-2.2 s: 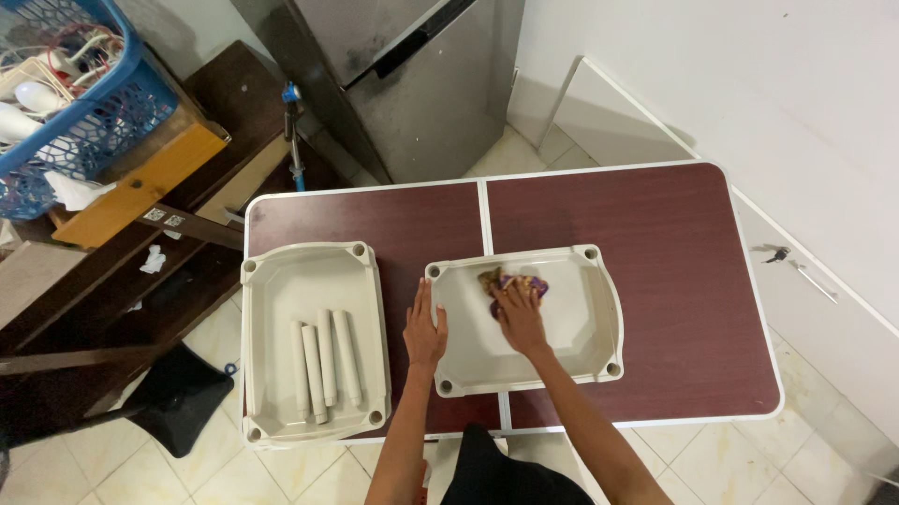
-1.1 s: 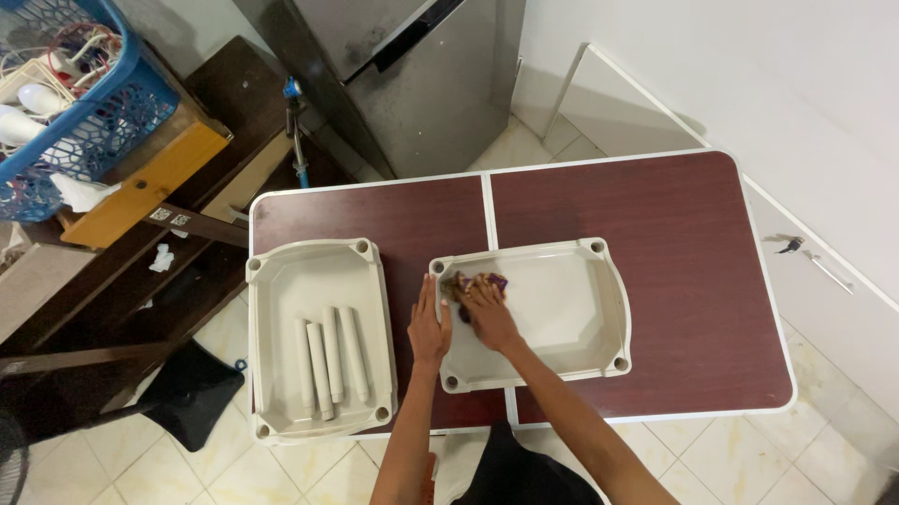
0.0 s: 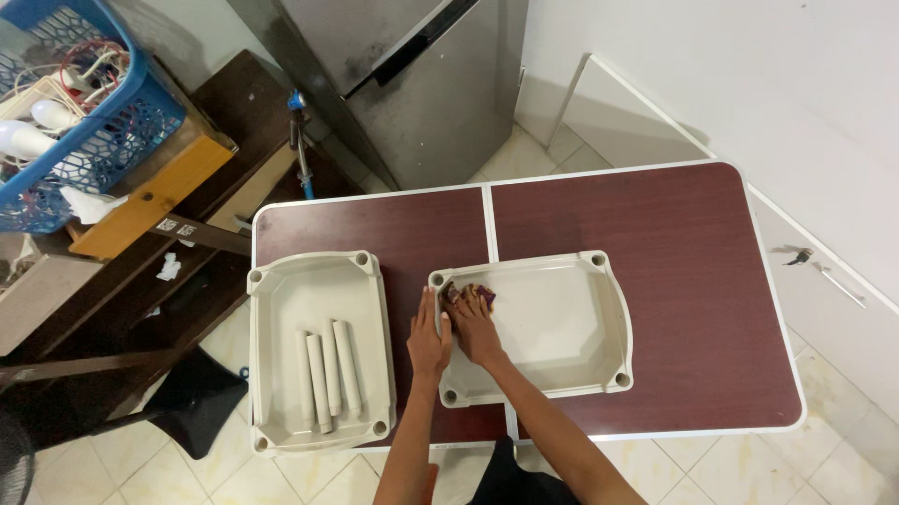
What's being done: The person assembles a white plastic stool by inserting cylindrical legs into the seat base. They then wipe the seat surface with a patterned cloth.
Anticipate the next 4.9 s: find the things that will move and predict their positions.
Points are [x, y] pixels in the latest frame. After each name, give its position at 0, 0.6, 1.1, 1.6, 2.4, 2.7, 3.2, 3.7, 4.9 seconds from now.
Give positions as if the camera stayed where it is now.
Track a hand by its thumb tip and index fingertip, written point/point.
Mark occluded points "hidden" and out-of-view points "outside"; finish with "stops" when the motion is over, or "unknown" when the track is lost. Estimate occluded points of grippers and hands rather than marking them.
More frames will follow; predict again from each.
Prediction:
purple patterned cloth: [469, 297] [577, 283] [506, 290] [494, 292] [511, 292] [470, 299] [546, 291] [550, 291] [572, 290]
right hand: [458, 327]/[447, 300] [556, 297]/[569, 269] [482, 313]/[492, 283] [486, 317]/[482, 291] [489, 312]/[496, 285] [452, 330]/[448, 300] [525, 309]/[530, 282] [523, 301]/[538, 275] [548, 299]/[563, 272]

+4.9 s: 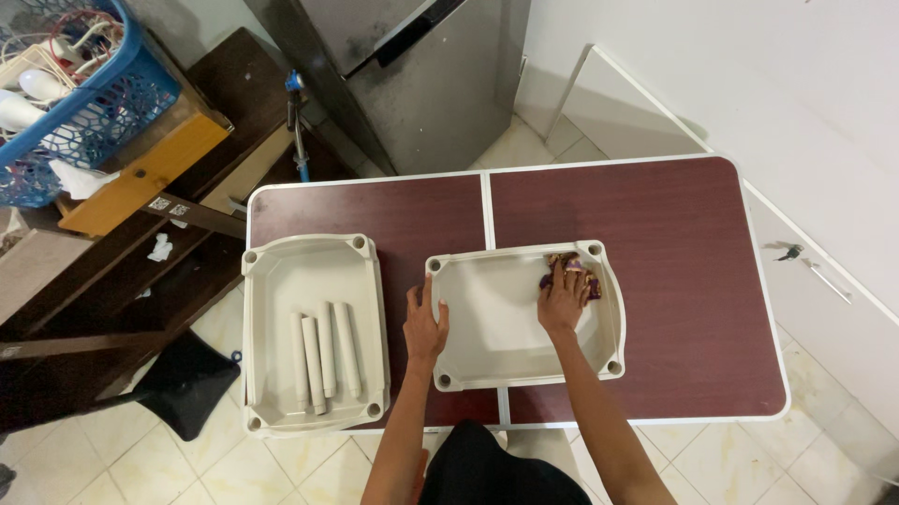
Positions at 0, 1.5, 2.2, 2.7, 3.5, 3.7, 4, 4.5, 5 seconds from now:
purple patterned cloth: [570, 278] [575, 277] [465, 288] [541, 277] [489, 282] [470, 285] [470, 280] [478, 289] [472, 267]
left hand: [442, 299]/[428, 274] [444, 302]/[431, 272] [442, 300]/[431, 273] [443, 301]/[433, 274] [443, 299]/[433, 272] [442, 300]/[432, 273] [440, 298]/[431, 271] [461, 300]/[454, 275] [481, 286]/[473, 255]
right hand: [546, 286]/[562, 260] [552, 289]/[567, 264] [444, 321]/[444, 287] [521, 296]/[522, 272] [468, 303]/[473, 274] [447, 314]/[449, 281] [449, 309]/[447, 275] [603, 267]/[623, 244] [609, 265]/[613, 244]

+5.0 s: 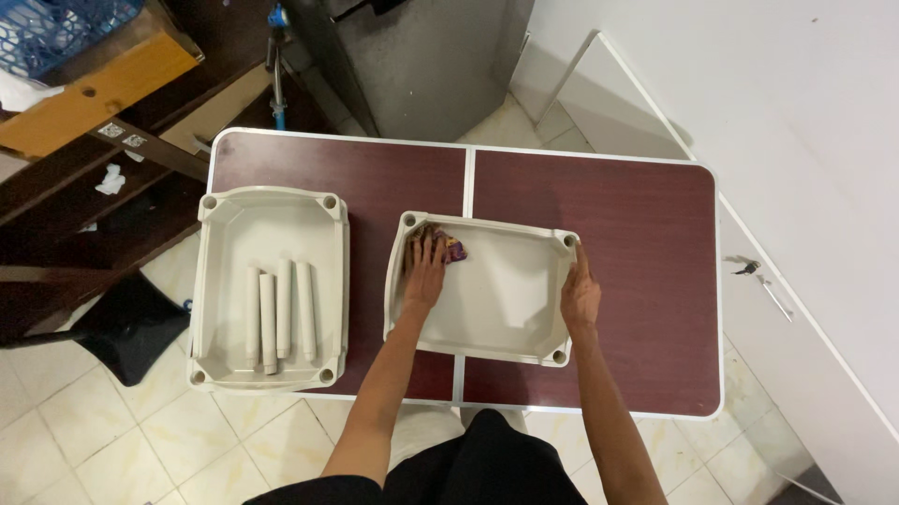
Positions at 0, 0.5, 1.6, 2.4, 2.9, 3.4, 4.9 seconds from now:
purple patterned cloth: [437, 248] [434, 259] [437, 255] [424, 305] [428, 276] [433, 252] [435, 251]
left hand: [444, 269]/[439, 237] [452, 276]/[433, 249] [448, 274]/[439, 246] [441, 325]/[424, 298] [441, 296]/[431, 268] [442, 275]/[436, 243] [446, 267]/[434, 239]

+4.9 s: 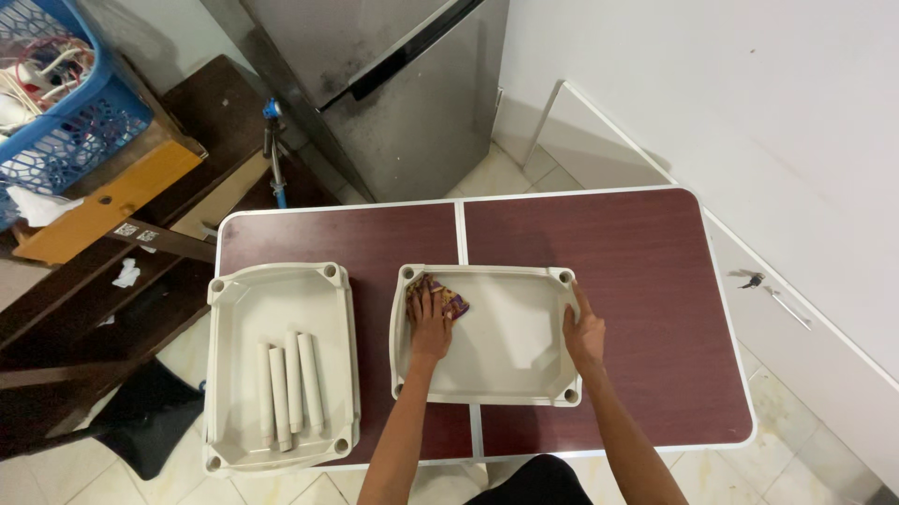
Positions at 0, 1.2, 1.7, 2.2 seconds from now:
purple patterned cloth: [437, 300] [441, 315] [442, 312] [442, 357]
left hand: [450, 315]/[435, 289] [456, 331]/[438, 305] [458, 329]/[440, 303] [464, 373]/[444, 348]

